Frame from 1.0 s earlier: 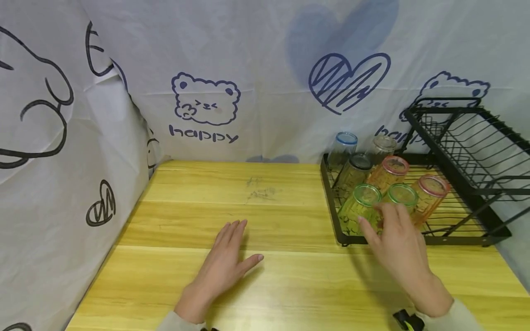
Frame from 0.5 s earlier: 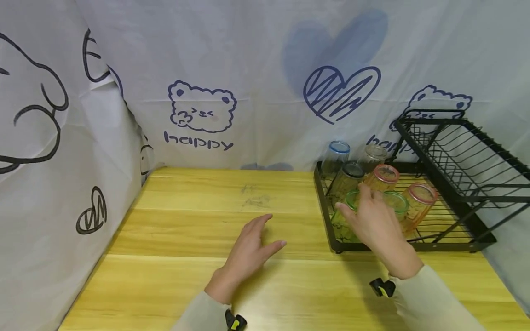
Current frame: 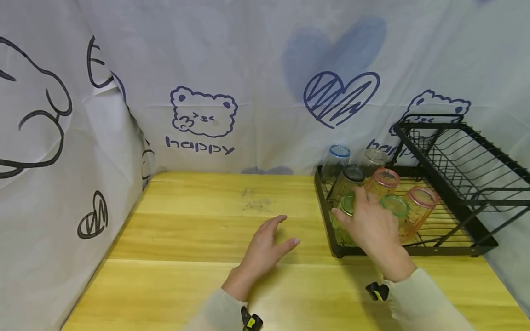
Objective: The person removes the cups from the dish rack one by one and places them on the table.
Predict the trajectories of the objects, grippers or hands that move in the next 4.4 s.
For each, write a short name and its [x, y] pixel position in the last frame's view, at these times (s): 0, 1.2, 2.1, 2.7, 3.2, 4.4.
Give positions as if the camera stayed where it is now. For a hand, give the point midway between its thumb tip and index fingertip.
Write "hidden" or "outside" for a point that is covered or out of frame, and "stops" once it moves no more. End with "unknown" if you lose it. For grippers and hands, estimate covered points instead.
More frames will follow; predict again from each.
green translucent cup: [346, 219] [346, 211] [299, 213] [287, 222] [277, 228] [175, 206]
right hand: [341, 199] [339, 192] [310, 192] [305, 204] [294, 215] [323, 227]

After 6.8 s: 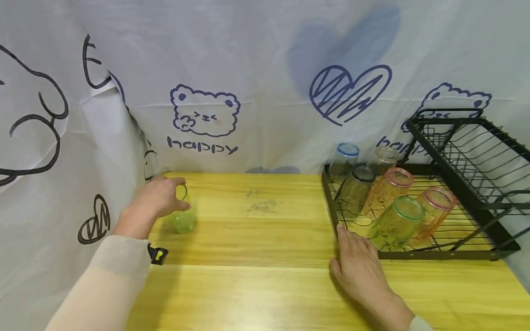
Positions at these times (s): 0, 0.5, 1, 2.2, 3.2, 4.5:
right hand: [331, 236] [332, 227] [354, 162] [341, 170] [342, 171] [347, 166]

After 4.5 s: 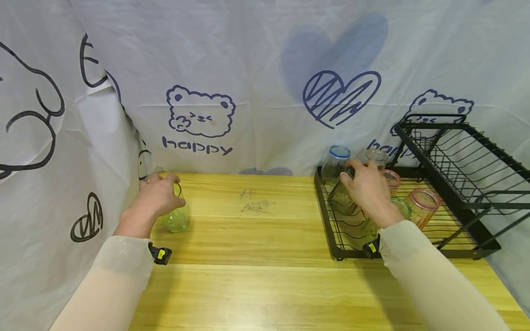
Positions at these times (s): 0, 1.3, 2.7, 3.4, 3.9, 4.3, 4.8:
dark gray translucent cup: [344, 193] [321, 191] [298, 210] [293, 210] [236, 194] [208, 203] [206, 207]
left hand: [184, 189] [265, 180] [276, 189] [284, 196] [239, 182] [218, 188] [216, 192]
right hand: [339, 167] [327, 172] [317, 195] [313, 199] [327, 210] [326, 233] [323, 239]

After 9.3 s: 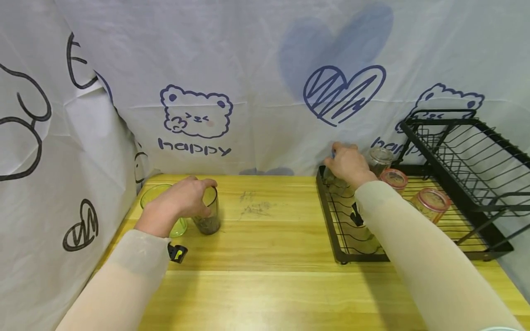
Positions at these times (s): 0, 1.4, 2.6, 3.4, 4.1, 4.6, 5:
pale blue translucent cup: [335, 171] [325, 177] [292, 216] [288, 217] [248, 206] [241, 210] [242, 210]
left hand: [217, 197] [246, 178] [276, 196] [282, 203] [255, 192] [250, 195] [251, 195]
right hand: [324, 154] [331, 154] [311, 201] [306, 209] [330, 236] [328, 241] [328, 242]

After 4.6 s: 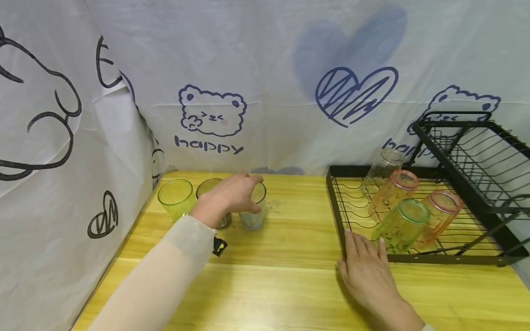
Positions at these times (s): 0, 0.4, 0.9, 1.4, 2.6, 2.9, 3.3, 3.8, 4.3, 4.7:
right hand: [337, 240] [337, 240] [337, 240] [337, 241] [378, 209] [393, 197] [385, 195] [386, 199] [386, 199] [387, 194]

